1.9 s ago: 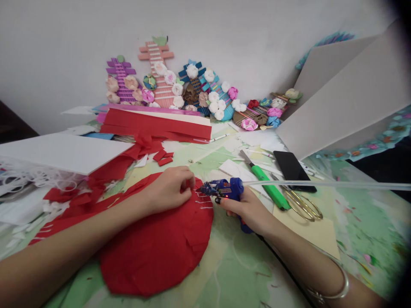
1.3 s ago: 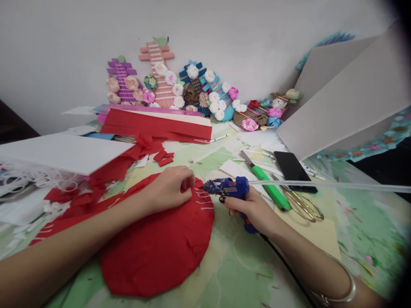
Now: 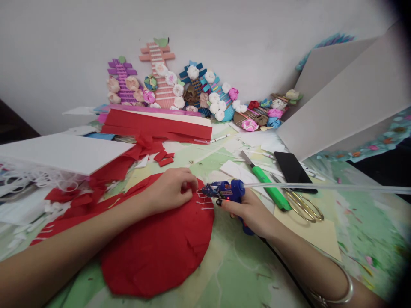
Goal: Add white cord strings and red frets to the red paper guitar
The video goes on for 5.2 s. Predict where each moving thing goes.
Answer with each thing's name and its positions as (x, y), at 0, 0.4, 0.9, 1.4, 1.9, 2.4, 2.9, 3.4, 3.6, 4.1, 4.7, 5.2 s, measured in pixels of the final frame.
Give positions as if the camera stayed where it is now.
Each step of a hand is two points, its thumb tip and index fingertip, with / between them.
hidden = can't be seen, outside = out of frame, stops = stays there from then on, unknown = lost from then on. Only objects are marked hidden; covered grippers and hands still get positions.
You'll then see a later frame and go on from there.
left hand: (186, 190)/(195, 194) (185, 191)/(194, 197) (186, 191)/(193, 197) (186, 190)/(193, 196) (185, 190)/(194, 193) (184, 188)/(194, 188) (185, 187)/(193, 184) (185, 187)/(194, 185) (185, 187)/(194, 186) (186, 187)/(198, 185) (185, 187)/(197, 191) (186, 190)/(197, 196)
right hand: (221, 203)/(226, 205) (224, 201)/(229, 204) (224, 200)/(229, 203) (222, 201)/(226, 204) (222, 204)/(224, 207) (219, 206)/(211, 198) (221, 201)/(213, 189) (223, 201)/(216, 190) (220, 205)/(213, 194) (222, 205)/(213, 195) (221, 205)/(218, 205) (221, 205)/(223, 207)

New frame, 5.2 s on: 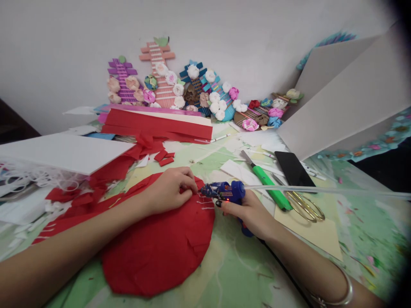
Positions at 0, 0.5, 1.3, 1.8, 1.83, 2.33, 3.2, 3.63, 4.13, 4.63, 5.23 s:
red paper guitar: (159, 234) (158, 234) (158, 234) (158, 235) (158, 235) (158, 235) (159, 233) (158, 226) (159, 223) (148, 234) (147, 229)
blue hot glue gun: (229, 192) (235, 188) (230, 192) (233, 191) (232, 192) (236, 191) (307, 170) (335, 169) (370, 218) outside outside
left hand: (186, 190)/(197, 196) (187, 192)/(196, 197) (186, 187)/(195, 191) (186, 187)/(193, 189) (186, 187)/(193, 189) (186, 187)/(194, 189) (186, 182)/(194, 182) (166, 183)/(164, 166) (147, 197)/(147, 179) (131, 179)/(145, 162) (131, 162)/(143, 151)
right hand: (222, 205)/(223, 206) (226, 199)/(228, 204) (222, 203)/(214, 193) (224, 202)/(216, 191) (224, 203)/(216, 192) (227, 202)/(223, 197) (285, 177)/(281, 182) (293, 171)/(289, 178) (354, 223)/(372, 233) (310, 187)/(296, 178) (212, 180)/(214, 173)

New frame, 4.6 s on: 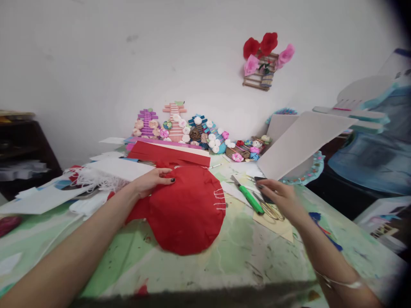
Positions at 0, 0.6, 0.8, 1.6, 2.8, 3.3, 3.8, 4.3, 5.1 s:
red paper guitar: (186, 209) (188, 202) (190, 194) (193, 177) (196, 172) (200, 168) stops
left hand: (178, 181)/(179, 175) (180, 173)/(181, 169) (177, 169)/(177, 164) (168, 165)/(167, 160) (184, 184)/(167, 165) (182, 181)/(167, 164) (185, 185)/(180, 184) (187, 187)/(182, 183) (187, 182)/(180, 186)
right hand: (262, 188)/(258, 186) (216, 183)/(217, 180) (220, 174)/(216, 176) (222, 183)/(219, 180) (213, 194)/(213, 187) (215, 190)/(216, 185) stops

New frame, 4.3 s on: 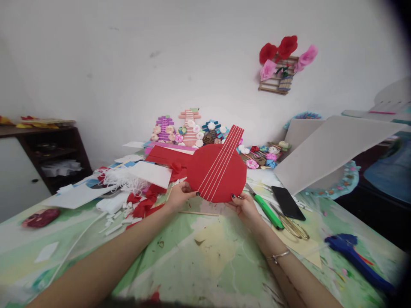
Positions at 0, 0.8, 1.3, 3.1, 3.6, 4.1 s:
red paper guitar: (216, 172) (215, 173) (214, 173) (242, 172) (231, 219) (231, 229)
left hand: (200, 193)/(196, 188) (201, 188)/(194, 192) (201, 193)/(196, 189) (194, 185)/(191, 182) unknown
right hand: (230, 197)/(231, 191) (229, 197)/(231, 193) (229, 198)/(230, 193) (261, 194)/(261, 187) (264, 217)/(257, 207) (264, 231)/(256, 222)

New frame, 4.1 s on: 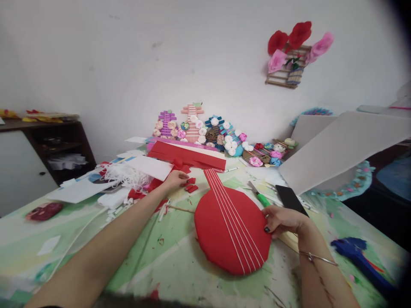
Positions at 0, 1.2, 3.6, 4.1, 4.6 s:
blue hot glue gun: (355, 254) (355, 254) hidden hidden (298, 171)
right hand: (267, 232)/(259, 223) (259, 215)/(269, 228) unknown

